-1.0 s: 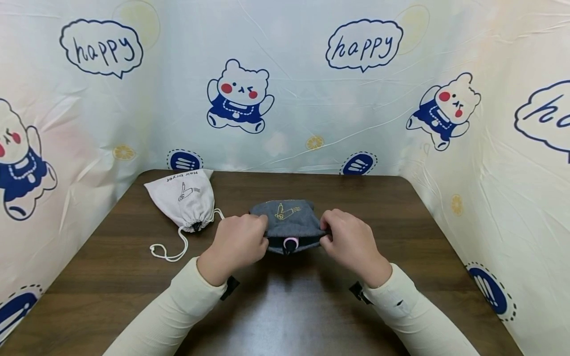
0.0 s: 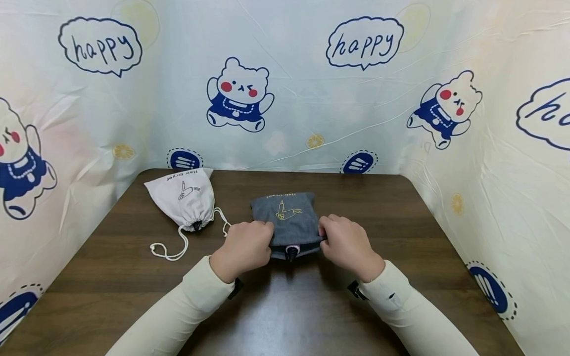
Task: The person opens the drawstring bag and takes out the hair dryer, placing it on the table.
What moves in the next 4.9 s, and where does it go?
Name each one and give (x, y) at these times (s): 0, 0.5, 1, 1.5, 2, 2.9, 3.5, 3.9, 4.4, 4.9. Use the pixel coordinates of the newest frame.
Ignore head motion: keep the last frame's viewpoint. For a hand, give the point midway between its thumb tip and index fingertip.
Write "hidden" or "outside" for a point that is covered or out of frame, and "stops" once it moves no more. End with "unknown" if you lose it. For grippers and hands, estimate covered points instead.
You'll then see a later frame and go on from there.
pink hair dryer: (292, 250) (291, 254) (291, 259) (290, 265) (290, 265) hidden hidden hidden hidden (329, 236)
left hand: (254, 245) (256, 248) (257, 254) (260, 259) (263, 198) (253, 198) (245, 200) (242, 205) stops
right hand: (318, 238) (317, 242) (314, 246) (310, 259) (292, 283) (304, 263) (313, 247) (317, 243) (320, 240) (323, 239)

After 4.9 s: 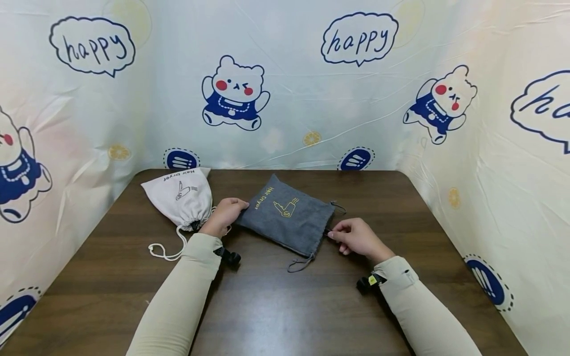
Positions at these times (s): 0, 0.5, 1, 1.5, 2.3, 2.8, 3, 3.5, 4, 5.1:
right hand: (321, 236) (325, 236) (328, 237) (330, 237) (336, 239) (340, 239) (340, 238) (328, 230) stops

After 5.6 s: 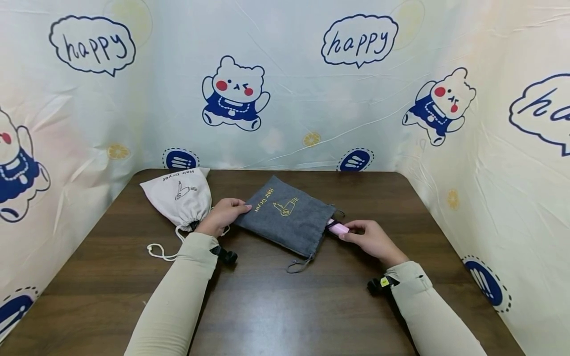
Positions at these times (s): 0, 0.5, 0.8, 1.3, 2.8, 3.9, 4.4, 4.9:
right hand: (334, 233) (336, 232) (339, 232) (338, 228) (339, 226) (343, 224) (345, 224) (351, 223)

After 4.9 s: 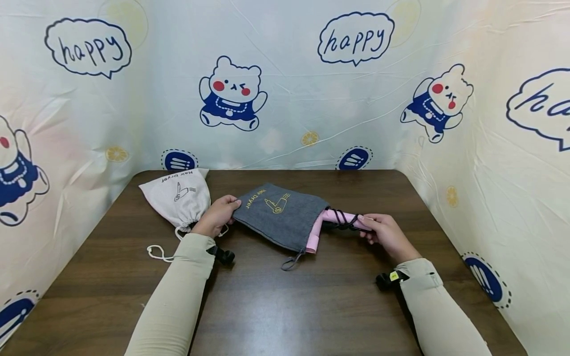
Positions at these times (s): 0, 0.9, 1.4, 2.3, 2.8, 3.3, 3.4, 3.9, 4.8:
pink hair dryer: (330, 220) (332, 223) (332, 229) (341, 231) (350, 221) (355, 210) (357, 208) (366, 198) (389, 187)
right hand: (349, 222) (359, 221) (360, 225) (374, 226) (383, 222) (388, 217) (388, 216) (392, 211) (404, 201)

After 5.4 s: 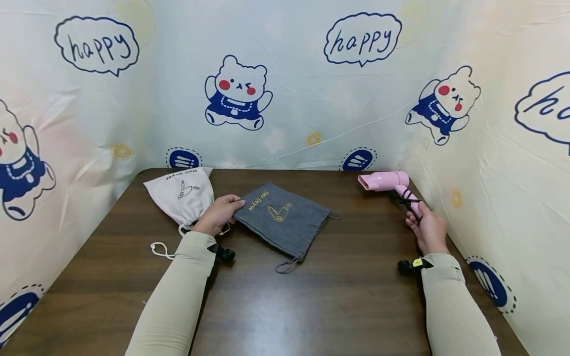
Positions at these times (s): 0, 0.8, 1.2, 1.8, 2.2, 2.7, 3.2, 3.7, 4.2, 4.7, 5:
left hand: (235, 203) (235, 204) (236, 204) (236, 203) (236, 203) (237, 201) (239, 204) (260, 220) (263, 226) (268, 228) (273, 227)
right hand: (412, 203) (406, 204) (406, 207) (409, 209) (409, 210) (407, 202) (357, 201) (311, 210) (283, 227) (287, 231) (291, 231)

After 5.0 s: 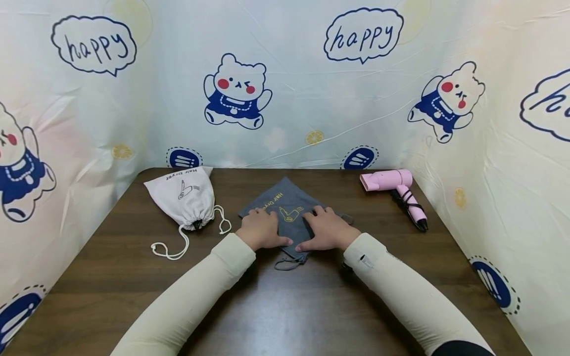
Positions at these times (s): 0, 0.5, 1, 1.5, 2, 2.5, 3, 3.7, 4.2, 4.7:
gray drawstring bag: (289, 218) (294, 218) (302, 218) (310, 218) (318, 218) (324, 217) (335, 217) (344, 217) (350, 217) (356, 217)
left hand: (273, 227) (279, 227) (286, 227) (294, 226) (301, 225) (308, 224) (318, 223) (326, 222) (332, 222) (337, 222)
right hand: (291, 231) (297, 231) (303, 232) unknown

